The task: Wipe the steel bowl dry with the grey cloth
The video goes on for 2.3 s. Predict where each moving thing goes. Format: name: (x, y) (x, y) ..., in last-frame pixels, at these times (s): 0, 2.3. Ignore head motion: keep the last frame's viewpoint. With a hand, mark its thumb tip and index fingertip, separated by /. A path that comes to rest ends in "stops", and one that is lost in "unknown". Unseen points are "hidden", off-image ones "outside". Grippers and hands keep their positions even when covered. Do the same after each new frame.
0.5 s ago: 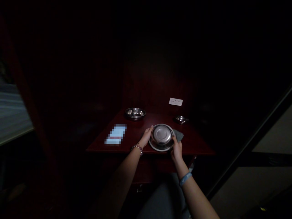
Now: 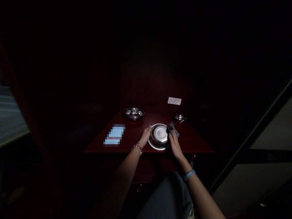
grey cloth: (173, 130) (162, 135)
right hand: (169, 134)/(170, 128) (155, 144)/(154, 133)

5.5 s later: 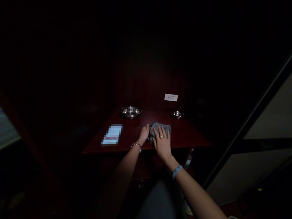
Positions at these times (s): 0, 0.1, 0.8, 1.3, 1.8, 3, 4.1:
grey cloth: (160, 131) (159, 130) (158, 128) (166, 132) (159, 131) (160, 130) (169, 131)
right hand: (154, 139)/(154, 129) (152, 136)/(152, 127) (158, 127)/(158, 124) (161, 138)/(164, 129) (152, 133)/(151, 124) (153, 136)/(152, 127) (174, 126)/(168, 123)

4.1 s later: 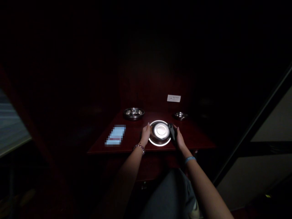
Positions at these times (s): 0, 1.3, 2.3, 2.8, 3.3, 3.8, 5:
steel bowl: (160, 133) (162, 131) (163, 127) (161, 132) (166, 128) (163, 130) (166, 128)
left hand: (149, 123)/(152, 129) (152, 124)/(155, 128) (152, 124)/(154, 127) (152, 125)/(155, 127) (156, 126)/(157, 129) unknown

